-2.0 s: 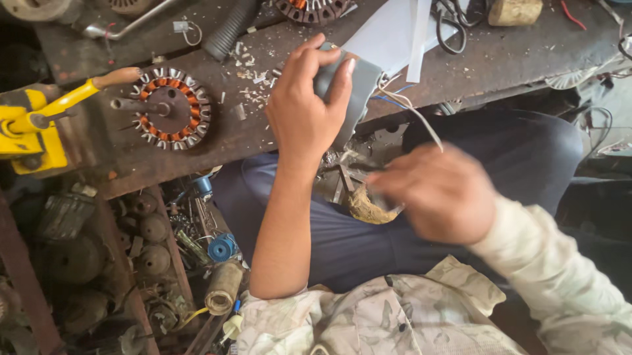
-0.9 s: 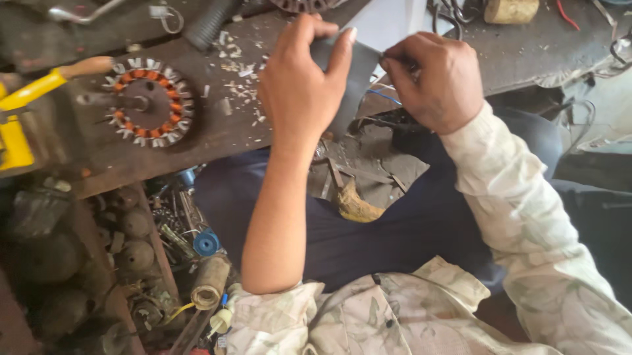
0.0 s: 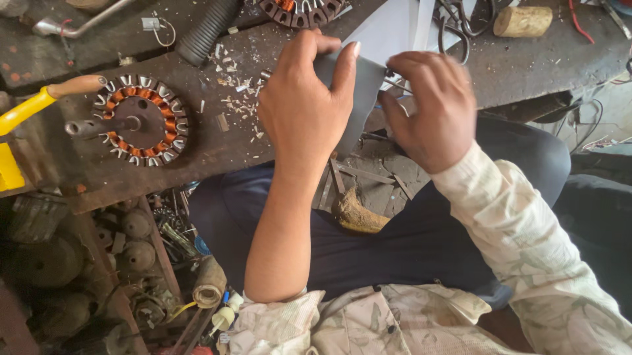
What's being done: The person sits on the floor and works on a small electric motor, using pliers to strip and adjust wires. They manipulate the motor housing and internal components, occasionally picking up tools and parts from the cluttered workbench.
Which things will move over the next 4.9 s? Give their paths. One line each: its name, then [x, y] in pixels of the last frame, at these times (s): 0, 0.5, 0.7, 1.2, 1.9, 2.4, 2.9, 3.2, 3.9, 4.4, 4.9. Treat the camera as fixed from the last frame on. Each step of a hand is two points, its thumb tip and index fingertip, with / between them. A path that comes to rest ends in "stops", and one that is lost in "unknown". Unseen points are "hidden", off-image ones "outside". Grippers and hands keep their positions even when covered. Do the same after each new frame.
grey electric motor with lead wires: [353, 97] [360, 88] [363, 87] [359, 89] [349, 115] [345, 111] [340, 107] [340, 99] [338, 101] [340, 105] [368, 103]
left hand: [354, 44]/[331, 48] [350, 48]/[329, 49] [348, 48]/[331, 49] [342, 49]/[327, 46] [343, 63]/[322, 70] [300, 56]/[302, 47] [304, 34]/[291, 54] [298, 44]/[294, 48] [300, 31]/[287, 57] [293, 31]/[280, 63] [248, 75]/[248, 76]
right hand: [387, 95]/[398, 72] [410, 98]/[400, 62] [420, 95]/[407, 71] [422, 86]/[410, 66] [394, 78]/[399, 74] [390, 70]/[396, 71] [387, 74]/[396, 64] [386, 70]/[393, 60] [385, 74]/[394, 63] [384, 75]/[392, 64] [396, 70]/[404, 59]

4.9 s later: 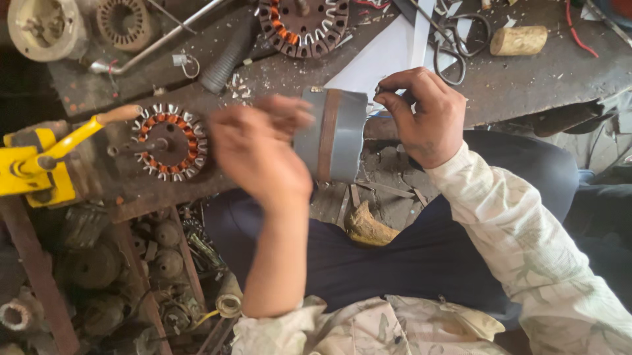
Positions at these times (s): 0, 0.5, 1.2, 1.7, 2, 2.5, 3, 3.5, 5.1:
long thin metal bolt: hidden [367, 115] [369, 121] [382, 109] [381, 110] [382, 118] [378, 126] [383, 125] hidden
left hand: [242, 109]/[246, 109] [323, 118]/[298, 121] [334, 120]/[308, 121] [356, 112]/[345, 104] [360, 118]/[364, 99] [359, 122]/[361, 118] [363, 117]/[355, 118] [367, 123]/[366, 122] [350, 146]/[325, 109]
right hand: [382, 95]/[388, 86] [402, 110]/[413, 104] [399, 116]/[411, 109] [410, 102]/[423, 95] [411, 100]/[419, 97] [404, 115]/[415, 105] [392, 128]/[408, 114] [394, 129]/[410, 115] unknown

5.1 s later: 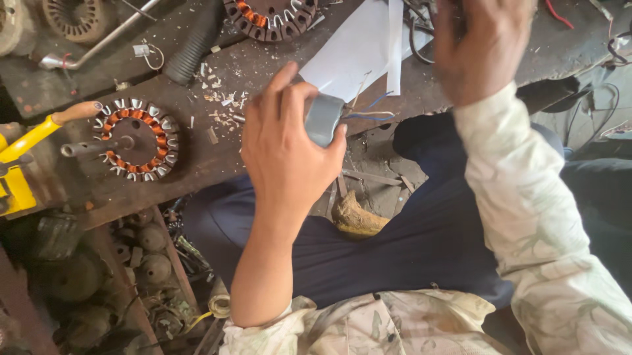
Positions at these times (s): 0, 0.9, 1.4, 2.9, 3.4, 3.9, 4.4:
grey electric motor with lead wires: [308, 120] [302, 99] [298, 102] [296, 110] [295, 113] [298, 109] [299, 110]
left hand: [337, 130]/[309, 91] [243, 76]/[240, 53] [237, 58]/[240, 68] [218, 62]/[229, 65] [227, 60]/[229, 63] [231, 62]/[236, 64] [230, 61]/[237, 64]

